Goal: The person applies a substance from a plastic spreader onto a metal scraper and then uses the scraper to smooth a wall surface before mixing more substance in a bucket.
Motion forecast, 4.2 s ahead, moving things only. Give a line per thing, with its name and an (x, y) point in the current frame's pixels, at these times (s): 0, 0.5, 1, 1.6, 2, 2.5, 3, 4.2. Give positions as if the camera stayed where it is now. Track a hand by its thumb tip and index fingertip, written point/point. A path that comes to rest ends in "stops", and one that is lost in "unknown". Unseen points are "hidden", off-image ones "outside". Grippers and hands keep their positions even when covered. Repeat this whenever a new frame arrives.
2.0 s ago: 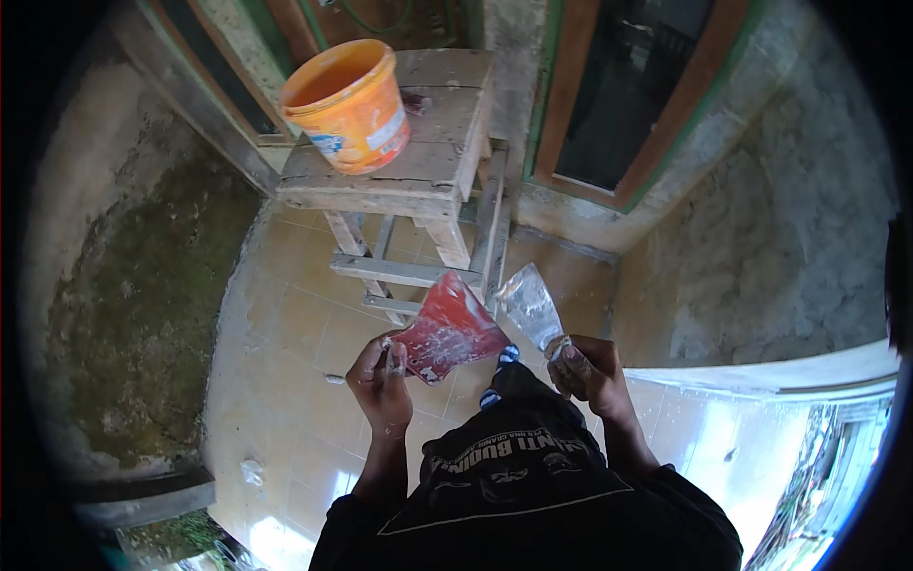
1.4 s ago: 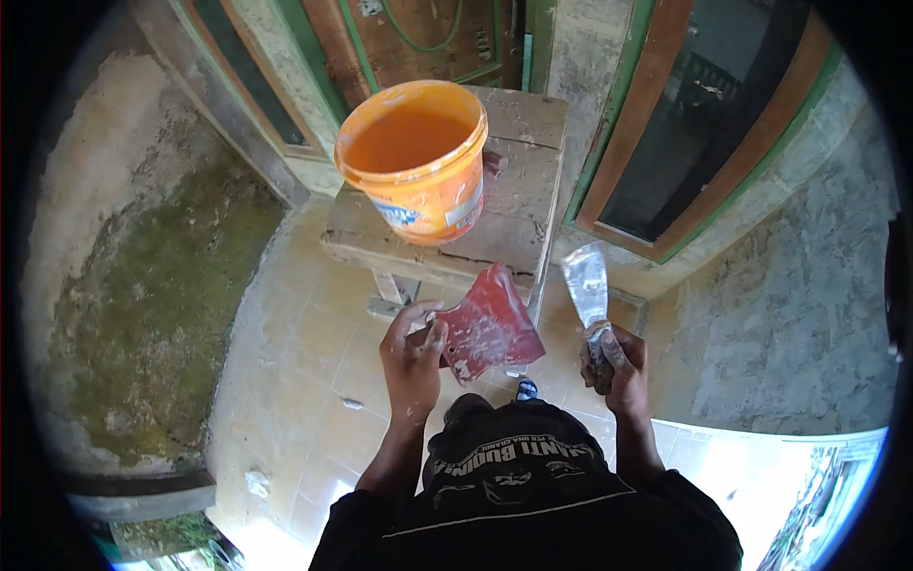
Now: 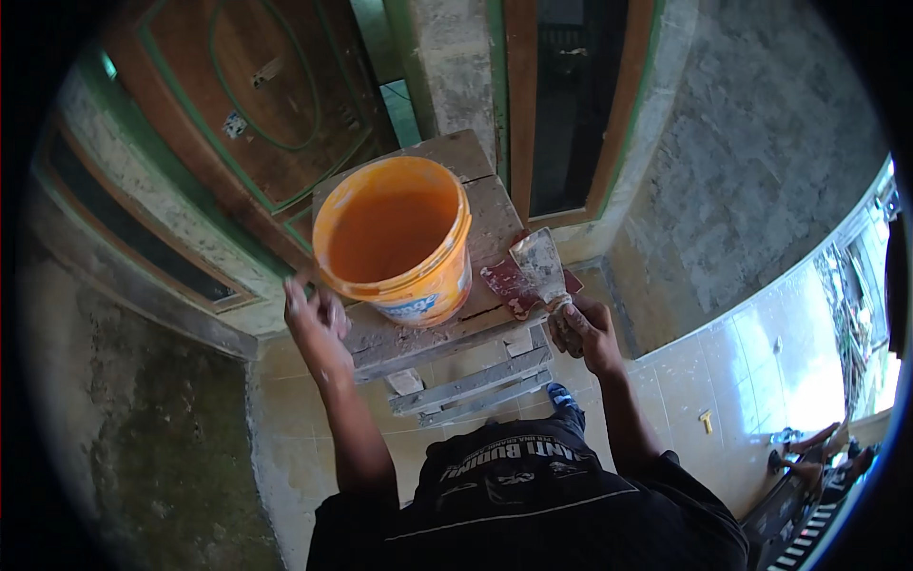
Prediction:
orange plastic bucket: (395, 240) (400, 236) (426, 267) (441, 264) (442, 263) (426, 258) (426, 262) (419, 263)
metal scraper: (545, 280) (587, 266) (480, 268) (444, 222) (446, 211) (421, 249) (439, 224) (400, 234)
left hand: (284, 280)/(320, 270) (330, 262)/(285, 230) (373, 304)/(323, 271) (396, 304)/(354, 265) (392, 298)/(350, 261) (368, 293)/(328, 261) (371, 296)/(331, 261) (352, 289)/(315, 262)
right hand: (571, 304)/(562, 325) (627, 345)/(615, 291) (540, 318)/(534, 274) (479, 268)/(462, 230) (481, 253)/(470, 220) (473, 261)/(472, 228) (472, 261)/(463, 225) (425, 279)/(412, 255)

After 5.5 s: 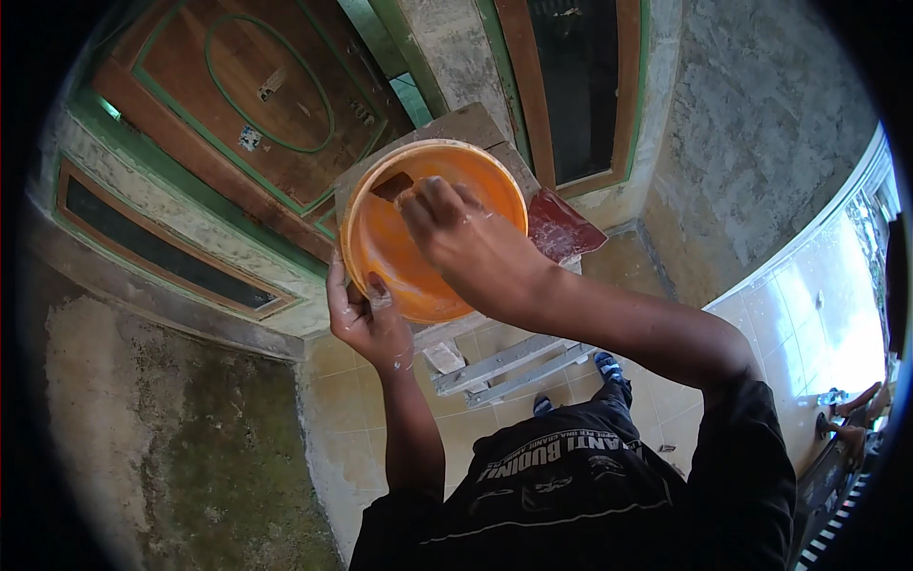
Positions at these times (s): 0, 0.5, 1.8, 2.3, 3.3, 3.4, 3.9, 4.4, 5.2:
orange plastic bucket: (434, 230) (416, 227) (434, 228) (452, 228) (453, 225) (457, 223) (456, 221) (457, 220) (443, 219)
metal scraper: (401, 194) (411, 239) (463, 206) (440, 179) (462, 179) (456, 177) (465, 197) (449, 176) (399, 206)
left hand: (370, 268)/(334, 246) (360, 267)/(325, 247) (378, 267)/(342, 246) (402, 270)/(362, 241) (401, 264)/(358, 237) (406, 266)/(362, 237) (401, 264)/(361, 236) (404, 263)/(362, 232) (380, 247)/(345, 218)
right hand: (442, 251)/(419, 213) (461, 282)/(428, 248) (507, 237)/(472, 204) (491, 226)/(471, 186) (508, 225)/(492, 187) (501, 223)/(483, 186) (492, 230)/(484, 196) (473, 223)/(463, 188) (445, 251)/(416, 234)

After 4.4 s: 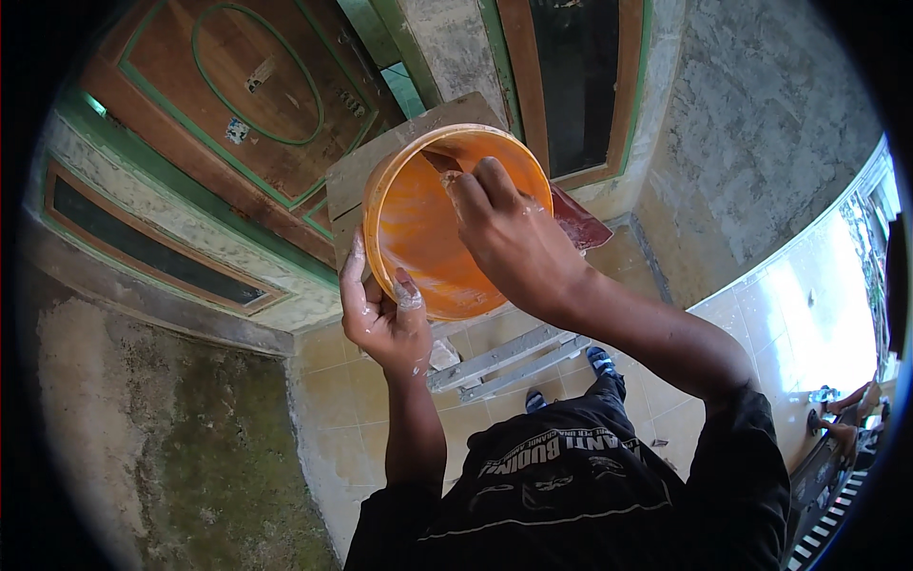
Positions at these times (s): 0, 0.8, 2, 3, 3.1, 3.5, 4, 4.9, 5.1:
orange plastic bucket: (458, 221) (442, 219) (455, 220) (464, 223) (466, 224) (461, 218) (464, 204) (481, 190) (482, 188)
metal scraper: (449, 173) (394, 205) (403, 189) (474, 222) (477, 238) (472, 239) (451, 195) (454, 227) (484, 201)
left hand: (401, 267)/(355, 234) (374, 250)/(336, 218) (387, 252)/(351, 222) (423, 273)/(372, 239) (420, 273)/(368, 241) (408, 265)/(355, 242) (410, 248)/(358, 231) (452, 238)/(400, 225) (464, 228)/(404, 221)
right hand: (474, 223)/(464, 186) (443, 253)/(413, 236) (459, 248)/(425, 226) (519, 243)/(497, 231) (526, 248)/(501, 235) (522, 256)/(503, 244) (519, 233)/(491, 216) (512, 225)/(490, 229) (526, 194)/(508, 202)

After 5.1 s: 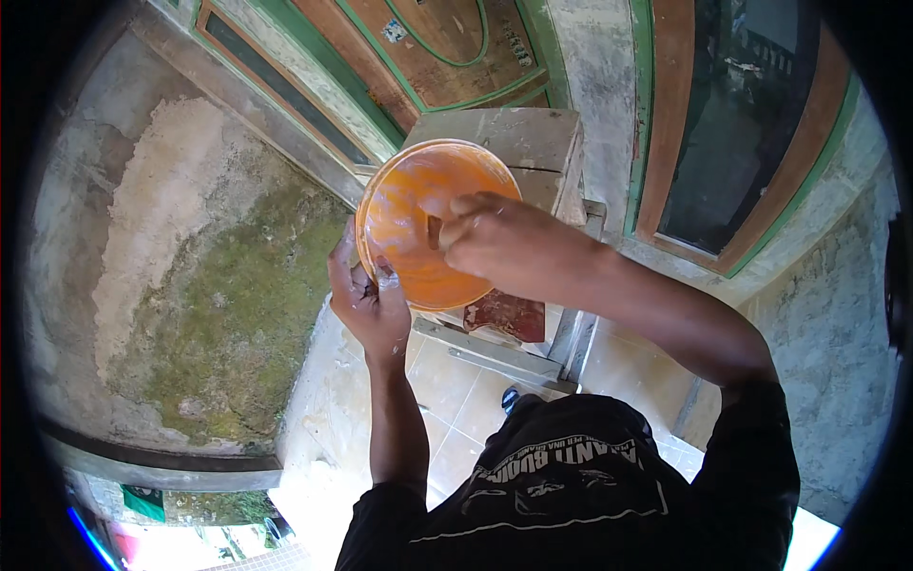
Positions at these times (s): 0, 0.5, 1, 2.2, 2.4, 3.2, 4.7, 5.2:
orange plastic bucket: (438, 224) (446, 229) (437, 222) (440, 227) (436, 228) (448, 238) (444, 237) (451, 238)
metal scraper: (441, 234) (445, 203) (450, 219) (423, 198) (451, 236) (442, 223) (430, 220) (414, 230)
left hand: (382, 252)/(353, 222) (401, 271)/(366, 233) (399, 270)/(365, 239) (384, 263)/(376, 240) (390, 267)/(380, 246) (398, 272)/(383, 245) stops
right hand: (487, 250)/(469, 246) (491, 243)/(467, 211) (492, 250)/(461, 216) (485, 248)/(440, 223) (498, 251)/(466, 218) (479, 242)/(453, 225) (470, 248)/(446, 224) (464, 268)/(439, 239)

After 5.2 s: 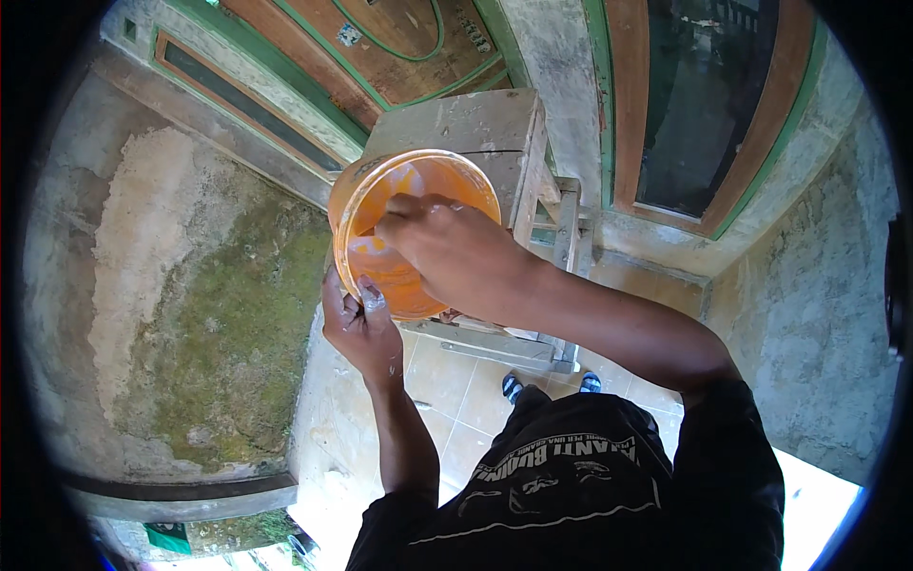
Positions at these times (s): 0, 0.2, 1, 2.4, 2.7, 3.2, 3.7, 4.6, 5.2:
orange plastic bucket: (414, 233) (402, 231) (406, 234) (373, 219) (375, 225) (369, 233) (373, 240) (364, 241) (364, 243)
metal scraper: (374, 230) (394, 244) (404, 243) (387, 218) (411, 240) (368, 236) (385, 257) (373, 260) (383, 236)
left hand: (360, 276)/(349, 255) (352, 278)/(342, 257) (362, 274)/(352, 257) (330, 237)/(323, 210) (331, 247)/(332, 221) (325, 251)/(320, 225) (329, 267)/(335, 247) (321, 264)/(323, 245) (328, 266)/(321, 243)
right hand: (429, 261)/(400, 235) (443, 258)/(405, 238) (453, 274)/(430, 250) (409, 235)/(420, 213) (427, 277)/(434, 240) (375, 249)/(399, 245) (394, 282)/(415, 271) (385, 273)/(408, 266) (399, 276)/(410, 255)

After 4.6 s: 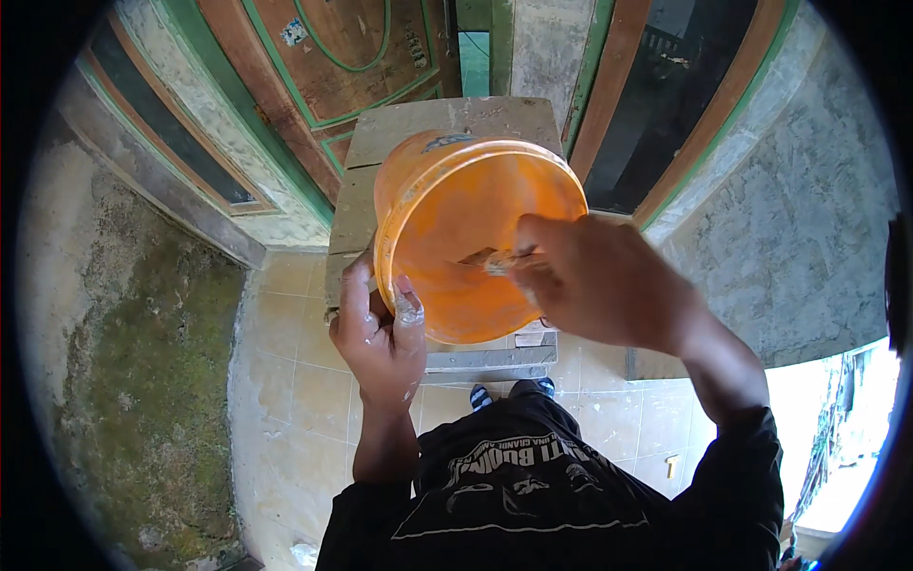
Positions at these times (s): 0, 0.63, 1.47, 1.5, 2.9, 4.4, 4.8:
orange plastic bucket: (481, 237) (488, 238) (494, 238) (493, 239) (499, 230) (496, 219) (493, 215)
metal scraper: (494, 261) (500, 230) (493, 258) (492, 259) (503, 235) (520, 254) (526, 236)
left hand: (403, 277)/(389, 249) (417, 277)/(395, 246) (426, 284)/(410, 257) (424, 284)/(408, 256) (430, 277)/(414, 255) (433, 271)/(400, 241) (426, 263)/(395, 237)
right hand: (532, 272)/(546, 263) (534, 276)/(545, 251) (522, 284)/(533, 272) (522, 283)/(531, 269) (541, 278)/(549, 251) (550, 279)/(554, 257) (581, 260)/(571, 233)

